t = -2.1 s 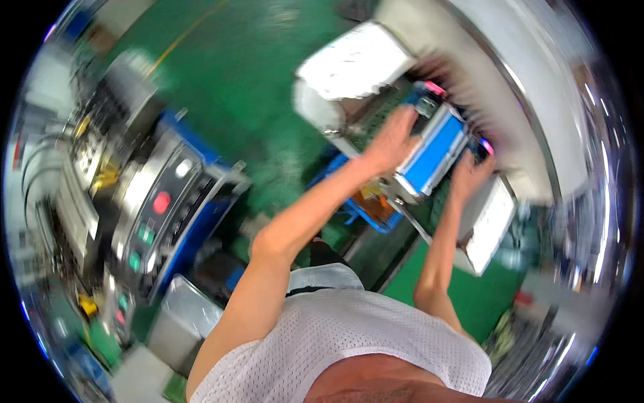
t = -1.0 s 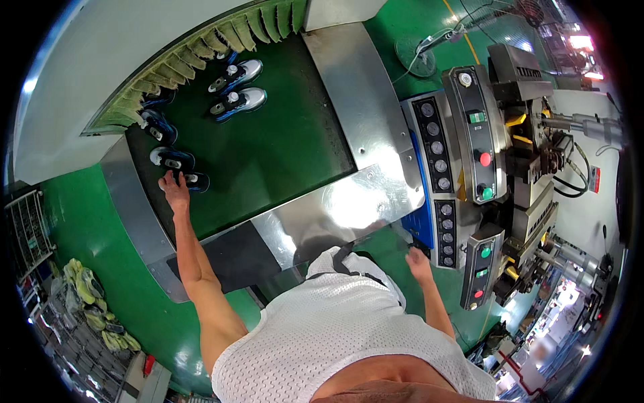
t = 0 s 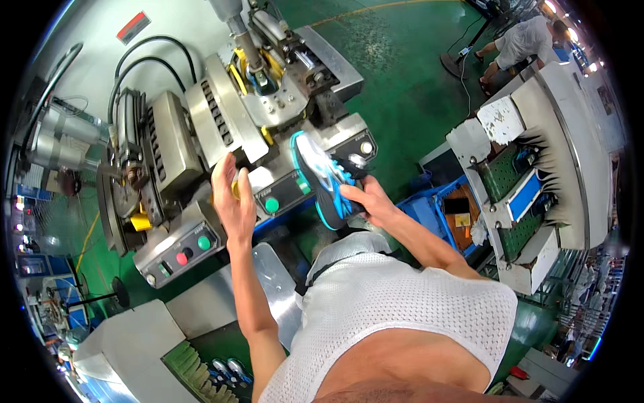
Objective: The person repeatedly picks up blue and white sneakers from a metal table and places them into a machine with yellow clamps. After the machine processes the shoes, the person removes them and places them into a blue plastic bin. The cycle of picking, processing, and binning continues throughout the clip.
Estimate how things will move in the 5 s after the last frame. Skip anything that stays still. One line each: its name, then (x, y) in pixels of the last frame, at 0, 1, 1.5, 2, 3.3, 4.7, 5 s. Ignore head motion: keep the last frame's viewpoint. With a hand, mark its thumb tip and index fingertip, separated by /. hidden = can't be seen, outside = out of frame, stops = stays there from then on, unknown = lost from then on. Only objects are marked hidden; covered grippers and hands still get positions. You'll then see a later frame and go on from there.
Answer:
blue and white sneaker: (324, 179) (271, 76) (262, 73) (260, 61) (260, 61) hidden hidden
blue and white sneaker: (262, 79) (246, 131) (254, 285) stops
blue and white sneaker: (238, 372) (238, 372) (238, 372) (238, 372) (243, 285) (226, 228) (220, 221)
left hand: (243, 171)/(230, 153) (245, 168)/(229, 155) (268, 292)/(257, 298) (259, 309)/(254, 310) (212, 277)/(200, 263) (227, 281)/(221, 273) (182, 265)/(171, 256)
right hand: (343, 189)/(334, 177) (278, 80)/(286, 80) (263, 81)/(272, 74) (295, 207)/(274, 185) (225, 254)/(233, 270) (232, 221)/(228, 224) (230, 215)/(226, 217)

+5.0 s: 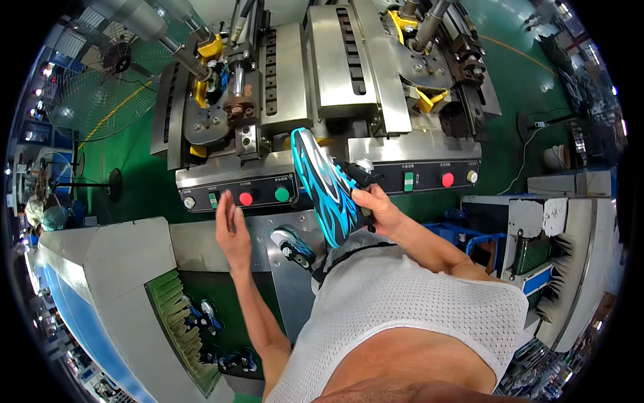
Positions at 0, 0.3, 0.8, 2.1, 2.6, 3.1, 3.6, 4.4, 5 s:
blue and white sneaker: (327, 187) (326, 178) (332, 168) (218, 86) (202, 112) hidden hidden hidden hidden
blue and white sneaker: (217, 81) (217, 81) (221, 80) (281, 272) (288, 261) stops
blue and white sneaker: (248, 360) (248, 360) (248, 360) (248, 360) (248, 360) (251, 357) (243, 309) (462, 199) (463, 195)
left hand: (238, 208)/(228, 192) (215, 114)/(204, 102) (221, 80)/(206, 78) (296, 272)/(282, 276) (273, 309)/(263, 310) (248, 358)/(248, 362) (247, 309)/(241, 307) (395, 189)/(399, 167) (374, 202)/(375, 184)
right hand: (352, 191)/(334, 186) (352, 191)/(336, 181) (354, 190)/(345, 175) (206, 87)/(213, 75) (306, 195)/(283, 176) (357, 224)/(351, 205) (293, 308)/(278, 283) (464, 211)/(445, 201) (463, 205)/(444, 195)

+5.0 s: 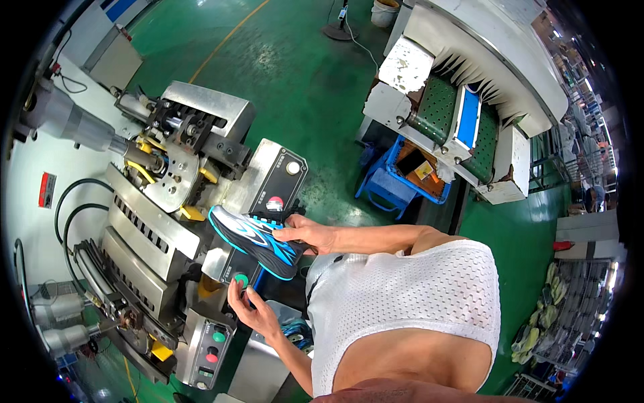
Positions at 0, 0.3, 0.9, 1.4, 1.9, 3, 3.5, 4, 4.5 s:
blue and white sneaker: hidden (155, 174) (155, 174) (172, 173) (163, 201) (303, 360) (312, 357) stops
blue and white sneaker: (257, 240) (254, 251) (257, 220) (278, 186) (200, 172) (140, 174) stops
blue and white sneaker: outside outside outside outside outside outside (317, 400) (298, 382) (231, 341)
left hand: (249, 290)/(234, 281) (252, 294)/(237, 286) (207, 242)/(190, 231) (182, 172)/(166, 177) (177, 216)/(161, 217) (313, 342)/(310, 357) (323, 398)/outside (307, 388)/(299, 387) (244, 364)/(233, 361)
right hand: (276, 234)/(265, 238) (278, 243)/(270, 247) (282, 216)/(278, 226) (307, 200)/(300, 202) (218, 173)/(220, 169) (259, 262)/(230, 259) (294, 261)/(265, 263) (286, 357)/(285, 347) (234, 323)/(236, 326)

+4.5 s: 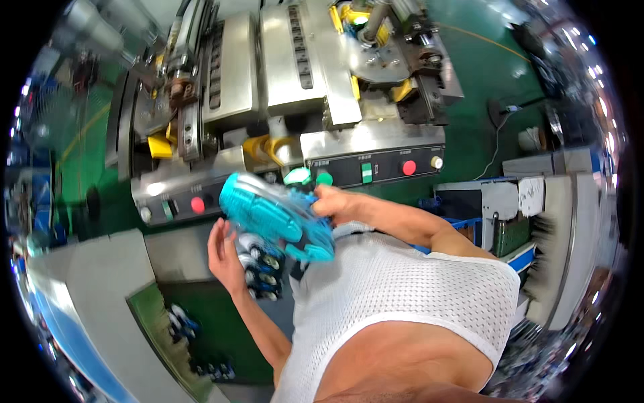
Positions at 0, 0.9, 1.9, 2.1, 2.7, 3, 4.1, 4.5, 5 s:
blue and white sneaker: hidden hidden (177, 82) (177, 82) (182, 85) (149, 129) (258, 308) (259, 314) (245, 333)
blue and white sneaker: (277, 217) (337, 151) (291, 150) (294, 156) (299, 154) (226, 127) (168, 114) (168, 114) hidden
left hand: (227, 240)/(217, 226) (226, 262)/(221, 257) (174, 159)/(166, 144) (172, 112)/(165, 103) (184, 83)/(169, 83) (152, 145)/(132, 143) (276, 297)/(269, 308) (275, 304)/(270, 306) (260, 329)/(259, 328)
right hand: (307, 207)/(285, 208) (376, 152)/(330, 136) (324, 156)/(296, 151) (319, 166)/(300, 163) (318, 167)/(308, 158) (239, 132)/(236, 131) (206, 167)/(189, 137) (257, 258)/(228, 246) (259, 286)/(252, 271)

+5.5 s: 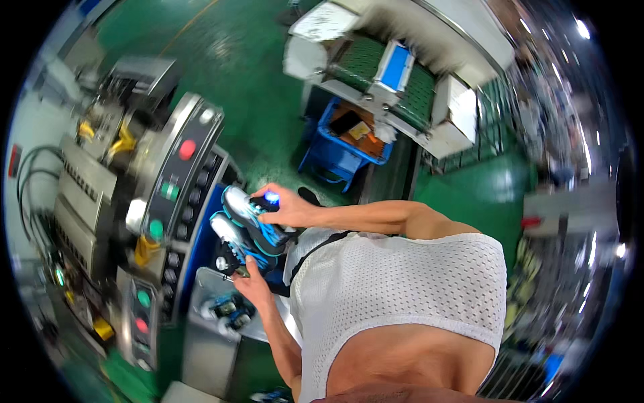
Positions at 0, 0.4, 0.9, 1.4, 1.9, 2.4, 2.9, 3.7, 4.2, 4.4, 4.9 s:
blue and white sneaker: (256, 219) (419, 97) (427, 63) (391, 20) (391, 20) (391, 20) (391, 20) hidden hidden hidden hidden
blue and white sneaker: (238, 245) (351, 70) (376, 24) hidden hidden hidden outside hidden hidden hidden hidden
blue and white sneaker: (155, 43) (155, 43) (155, 43) (155, 43) (155, 43) (155, 43) (155, 43) (161, 69) (185, 142) (239, 232) (235, 237)
blue and white sneaker: (308, 334) (308, 334) (308, 334) (308, 334) (322, 322) (281, 301) (191, 149) (224, 35) (152, 59) (165, 51) (149, 54)
left hand: (252, 259)/(239, 255) (338, 93)/(324, 78) (372, 65)/(361, 50) (270, 304)/(271, 303) (320, 327)/(327, 335) (284, 297)/(283, 302) (190, 161)/(173, 155) (164, 64)/(155, 71) (203, 156)/(184, 169) (251, 233)/(242, 257) (244, 223)/(240, 244)
right hand: (266, 220)/(261, 199) (419, 103)/(440, 94) (418, 63)/(431, 58) (277, 131)/(269, 123) (279, 111)/(275, 104) (259, 235)/(244, 237) (218, 163)/(208, 158) (240, 40)/(240, 43) (162, 66)/(168, 61) (166, 59)/(172, 50) (190, 115)/(168, 104)

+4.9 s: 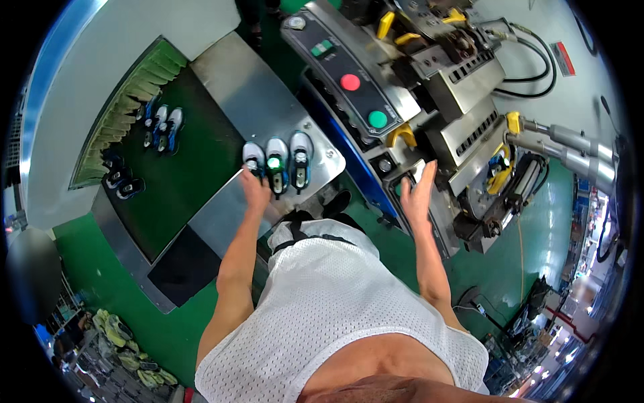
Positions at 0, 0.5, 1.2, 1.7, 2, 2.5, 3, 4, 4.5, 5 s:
blue and white sneaker: hidden hidden hidden hidden hidden (421, 35) (421, 35) (404, 29) (252, 117) (232, 178)
blue and white sneaker: (172, 130) (172, 130) (203, 156) (204, 156) (205, 156) (229, 154) (312, 162) (430, 146) (388, 29) (423, 46)
left hand: (265, 178)/(245, 165) (203, 149)/(197, 141) (206, 162)/(198, 152) (207, 164)/(197, 152) (207, 163)/(198, 153) (219, 162)/(217, 144) (298, 122)/(319, 95) (411, 29)/(405, 11) (247, 128)/(231, 113) (242, 193)/(224, 188)
right hand: (405, 181)/(431, 163) (377, 219)/(399, 203) (348, 237)/(362, 232) (344, 234)/(357, 230) (341, 232)/(353, 227) (310, 188)/(313, 181) (336, 163)/(313, 163) (437, 165)/(428, 151) (397, 24)/(396, 30) (416, 43)/(422, 48)

